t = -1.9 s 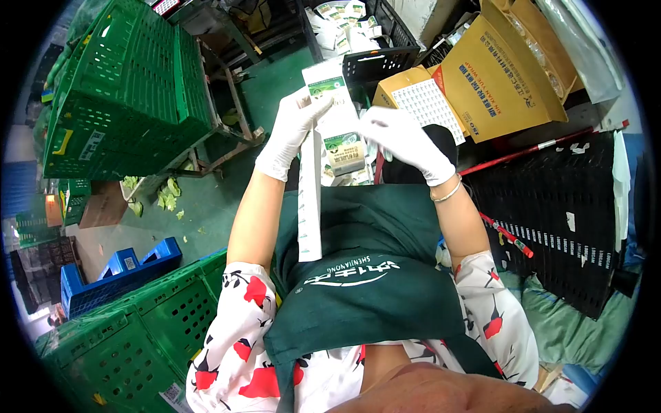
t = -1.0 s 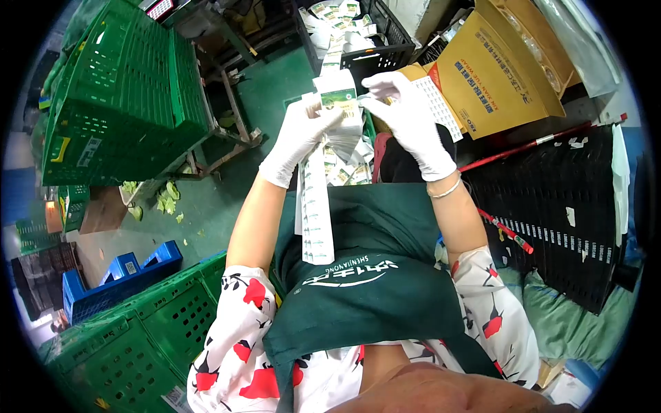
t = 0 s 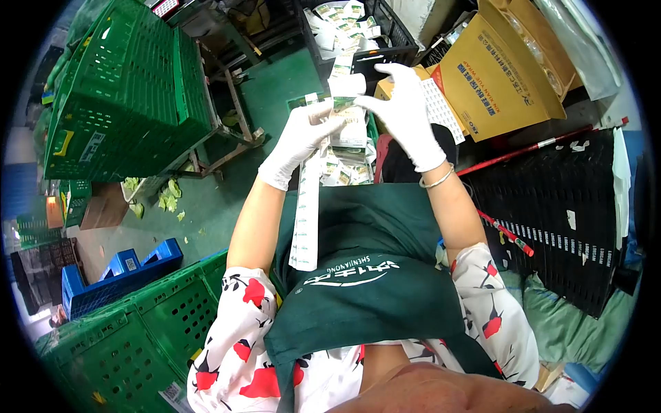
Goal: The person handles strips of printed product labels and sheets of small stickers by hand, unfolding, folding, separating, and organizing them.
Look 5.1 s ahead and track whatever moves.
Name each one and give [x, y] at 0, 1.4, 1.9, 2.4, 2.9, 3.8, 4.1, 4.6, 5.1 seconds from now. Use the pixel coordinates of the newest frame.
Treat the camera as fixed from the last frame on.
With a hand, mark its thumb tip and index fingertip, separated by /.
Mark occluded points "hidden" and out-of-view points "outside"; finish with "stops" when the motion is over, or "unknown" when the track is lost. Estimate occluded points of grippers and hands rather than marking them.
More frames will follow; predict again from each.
long strip of printed product labels: [348, 112] [345, 118] [346, 104] [338, 100] [339, 100] [290, 73] [289, 72] [292, 72] [349, 110]
white sheet of small green stickers: [307, 206] [319, 201] [326, 193] [316, 191] [317, 192] [345, 140] [345, 138] [337, 148] [289, 200]
left hand: [344, 120]/[349, 114] [323, 90]/[340, 94] [342, 107]/[346, 97] [331, 97]/[336, 89] [335, 106]/[339, 98] [276, 75]/[274, 65] [273, 71]/[270, 61] [281, 72]/[281, 63] [342, 110]/[346, 93]
right hand: [370, 91]/[385, 67] [350, 104]/[367, 55] [352, 91]/[367, 56] [367, 101]/[370, 77] [365, 92]/[379, 98] [380, 131]/[394, 108] [390, 121]/[388, 93] [410, 126]/[407, 99] [348, 105]/[367, 127]

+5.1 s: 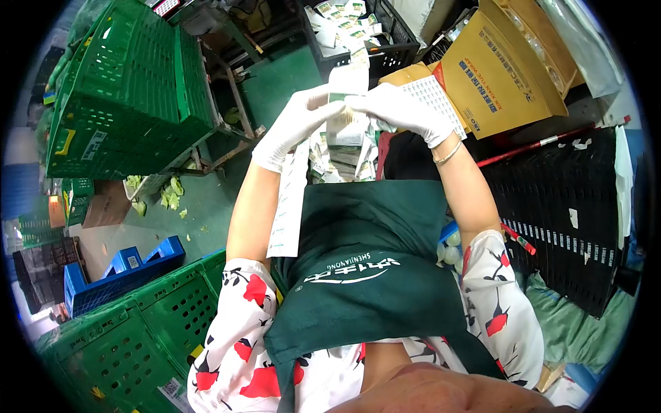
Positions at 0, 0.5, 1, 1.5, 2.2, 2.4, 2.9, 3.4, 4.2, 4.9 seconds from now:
long strip of printed product labels: [348, 106] [352, 103] [339, 108] [349, 105] [345, 104] [335, 112] [346, 105] [306, 69] [294, 73] [341, 116]
white sheet of small green stickers: [289, 196] [320, 193] [306, 192] [321, 200] [318, 202] [307, 194] [320, 201] [342, 155] [336, 159] [291, 192]
left hand: [342, 106]/[346, 90] [342, 104]/[345, 90] [335, 93]/[342, 87] [344, 107]/[349, 99] [342, 110]/[347, 101] [329, 97]/[334, 92] [345, 114]/[349, 105] [304, 75]/[305, 69] [289, 74]/[290, 67] [327, 93]/[337, 95]
right hand: [347, 101]/[367, 123] [362, 89]/[364, 88] [364, 107]/[361, 109] [356, 96]/[363, 98] [354, 93]/[368, 82] [353, 130]/[357, 125] [353, 94]/[358, 70] [355, 157]/[352, 139] [346, 147]/[325, 132] [345, 138]/[365, 149]

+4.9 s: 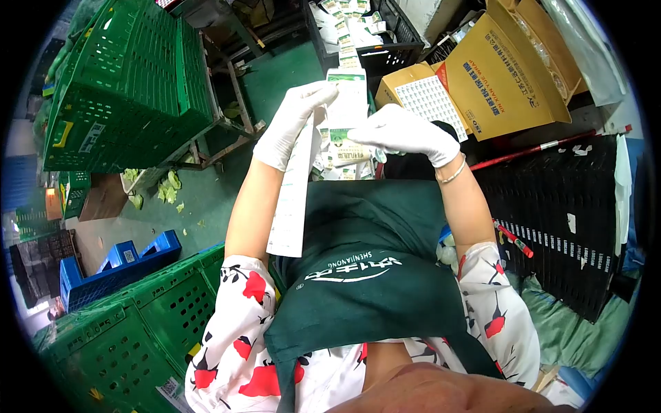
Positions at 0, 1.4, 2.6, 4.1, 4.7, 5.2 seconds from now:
long strip of printed product labels: [347, 114] [348, 111] [362, 108] [346, 121] [359, 113] [359, 104]
white sheet of small green stickers: [294, 190] [314, 198] [322, 200] [295, 193] [319, 198] [323, 193]
left hand: [333, 90]/[343, 92] [344, 103]/[350, 102] [357, 114]/[362, 105] [335, 101]/[346, 97] [354, 122]/[359, 112] [357, 112]/[361, 104]
right hand: [352, 137]/[371, 148] [361, 118]/[366, 116] [369, 95]/[368, 76] [367, 133]/[364, 94] [371, 103]/[390, 68] [376, 99]/[374, 100]

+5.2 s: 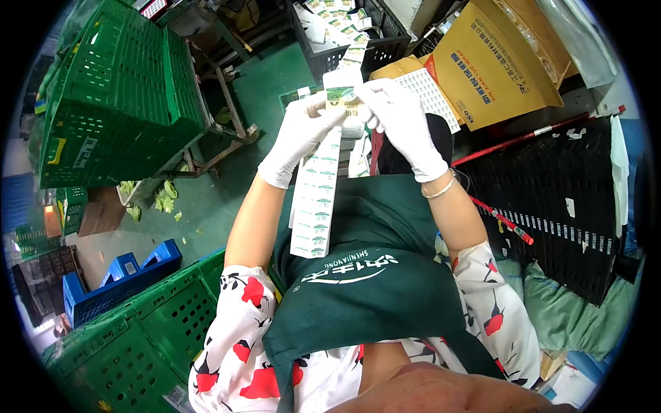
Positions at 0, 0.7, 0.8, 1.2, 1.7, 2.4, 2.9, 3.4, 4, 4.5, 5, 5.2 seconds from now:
long strip of printed product labels: [345, 101] [268, 72] [263, 69] [260, 66] [251, 65] [261, 61] [261, 70] [265, 67] [349, 114] [343, 103] [334, 109] [333, 100]
white sheet of small green stickers: [315, 193] [320, 134] [319, 130] [326, 133] [329, 128] [328, 134] [319, 138] [326, 140] [292, 204] [315, 195] [309, 193] [314, 196]
left hand: [343, 109]/[348, 101] [263, 77]/[264, 71] [259, 78]/[262, 71] [246, 72]/[247, 62] [242, 73]/[237, 62] [253, 68]/[249, 56] [246, 73]/[246, 63] [252, 72]/[252, 62] [340, 120]/[347, 102] [336, 103]/[341, 95] [326, 95]/[331, 91] [328, 99]/[332, 86]
right hand: [361, 94]/[360, 96] [355, 153]/[362, 135] [361, 147]/[367, 134] [369, 138]/[371, 132] [380, 119]/[380, 92] [365, 140]/[352, 128] [403, 129]/[394, 112] [361, 142]/[352, 119] [351, 99]/[364, 121] [374, 88]/[370, 99] [344, 136]/[344, 135] [367, 93]/[367, 86]

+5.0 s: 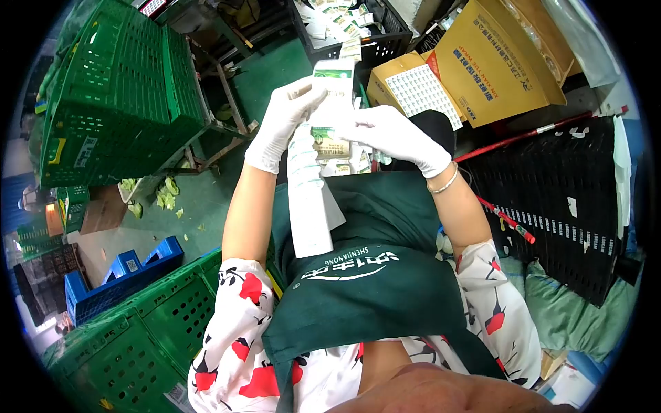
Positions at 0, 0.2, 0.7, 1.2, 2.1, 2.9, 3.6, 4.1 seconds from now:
long strip of printed product labels: [333, 106] [332, 97] [330, 113] [333, 100] [334, 103] [289, 67] [311, 83] [337, 116]
white sheet of small green stickers: [308, 191] [313, 194] [310, 198] [317, 199] [308, 201] [329, 153] [310, 184] [289, 200]
left hand: [324, 92]/[330, 88] [327, 96]/[331, 83] [322, 98]/[329, 93] [336, 108]/[339, 101] [328, 109]/[333, 103] [283, 73]/[277, 63] [300, 82]/[301, 70] [321, 97]/[330, 96]
right hand: [343, 134]/[343, 133] [366, 90]/[366, 82] [342, 125]/[346, 125] [346, 94]/[356, 78] [359, 88]/[378, 64] [340, 149]/[343, 119] [379, 109]/[369, 105] [346, 143]/[363, 154]

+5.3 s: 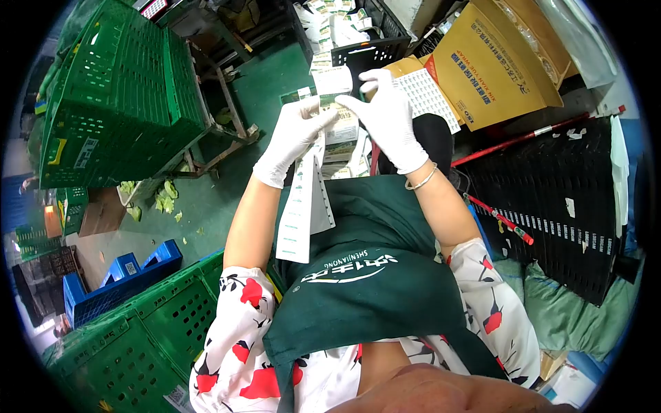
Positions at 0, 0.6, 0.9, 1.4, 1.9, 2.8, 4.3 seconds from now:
long strip of printed product labels: [337, 107] [342, 107] [329, 112] [340, 109] [325, 81] [332, 121] [316, 91]
white sheet of small green stickers: [301, 201] [302, 201] [294, 201] [299, 204] [336, 183] [303, 197] [317, 184]
left hand: [337, 111]/[342, 106] [340, 115]/[343, 106] [325, 105]/[331, 100] [340, 119]/[343, 109] [322, 86]/[327, 81] [315, 96]/[326, 97] [304, 89]/[307, 84]
right hand: [344, 99]/[357, 88] [347, 102]/[354, 79] [341, 127]/[346, 125] [346, 98]/[346, 77] [323, 136]/[327, 119] [345, 120]/[346, 79] [355, 102]/[363, 103]

